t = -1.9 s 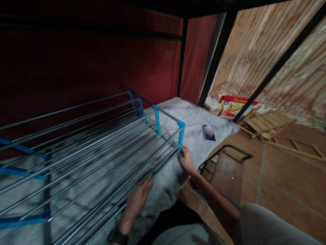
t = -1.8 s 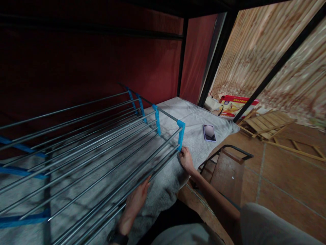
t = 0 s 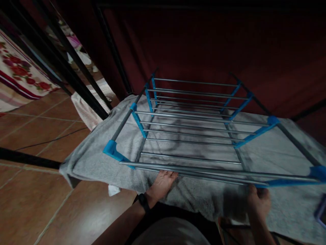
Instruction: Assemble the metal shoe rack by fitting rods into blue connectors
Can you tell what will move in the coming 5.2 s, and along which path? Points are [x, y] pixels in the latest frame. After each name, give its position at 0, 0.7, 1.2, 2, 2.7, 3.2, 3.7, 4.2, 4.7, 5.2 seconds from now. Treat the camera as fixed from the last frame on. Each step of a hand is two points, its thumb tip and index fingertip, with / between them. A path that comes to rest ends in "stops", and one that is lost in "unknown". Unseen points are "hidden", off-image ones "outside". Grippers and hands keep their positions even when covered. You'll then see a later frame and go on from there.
metal shoe rack with blue connectors: [191, 133] [192, 131] [194, 133] [191, 132] [191, 133] [185, 126] [193, 121] stops
metal rod: [191, 176] [192, 175] [192, 174] [192, 175] [192, 176] [182, 172] [188, 170] stops
left hand: [172, 179]/[179, 174] [173, 179]/[178, 173] [133, 180]/[134, 175] [137, 171]/[135, 171] [137, 172]/[137, 171] unknown

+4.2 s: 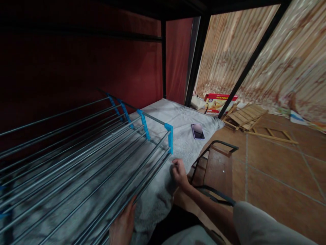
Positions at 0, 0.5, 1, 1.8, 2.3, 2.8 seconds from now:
metal shoe rack with blue connectors: [87, 160] [89, 157] [88, 160] [88, 171] stops
metal rod: [130, 203] [130, 203] [130, 205] [123, 211] [108, 243] [108, 243]
left hand: [132, 207]/[136, 196] [132, 207]/[136, 196] [131, 208]/[135, 197] [127, 229]/[132, 211] unknown
right hand: [174, 168]/[170, 163] [175, 159]/[169, 151] [174, 160]/[169, 152] [175, 162]/[173, 152] outside outside

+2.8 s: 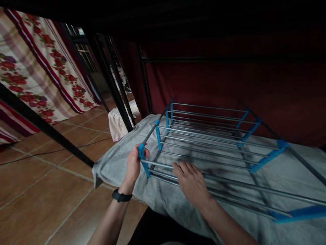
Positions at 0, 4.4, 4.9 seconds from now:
left hand: [134, 147]/[147, 146] [274, 147]/[273, 147] [274, 147]/[274, 147]
right hand: [179, 172]/[173, 166] [275, 138]/[269, 140] [275, 138]/[269, 141]

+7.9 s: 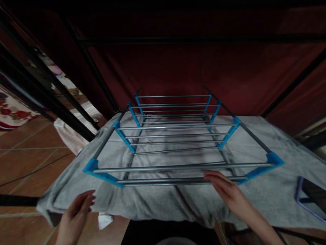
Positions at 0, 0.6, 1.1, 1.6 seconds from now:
right hand: [213, 186]/[204, 182] [157, 160]/[149, 160] [144, 155]/[142, 156] [142, 153]/[137, 151]

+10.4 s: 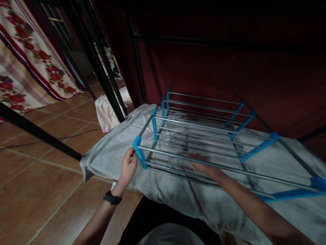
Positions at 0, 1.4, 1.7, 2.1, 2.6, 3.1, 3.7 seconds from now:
metal shoe rack with blue connectors: [201, 142] [210, 140] [204, 138] [202, 139] stops
metal rod: hidden hidden [201, 178] [201, 176] [220, 188] [217, 184] [214, 183]
right hand: [191, 160]/[187, 161] [190, 171]/[187, 167] [193, 175]/[189, 168] [195, 174]/[189, 167] [199, 181]/[194, 172] [196, 178]/[190, 169] [195, 177]/[189, 168]

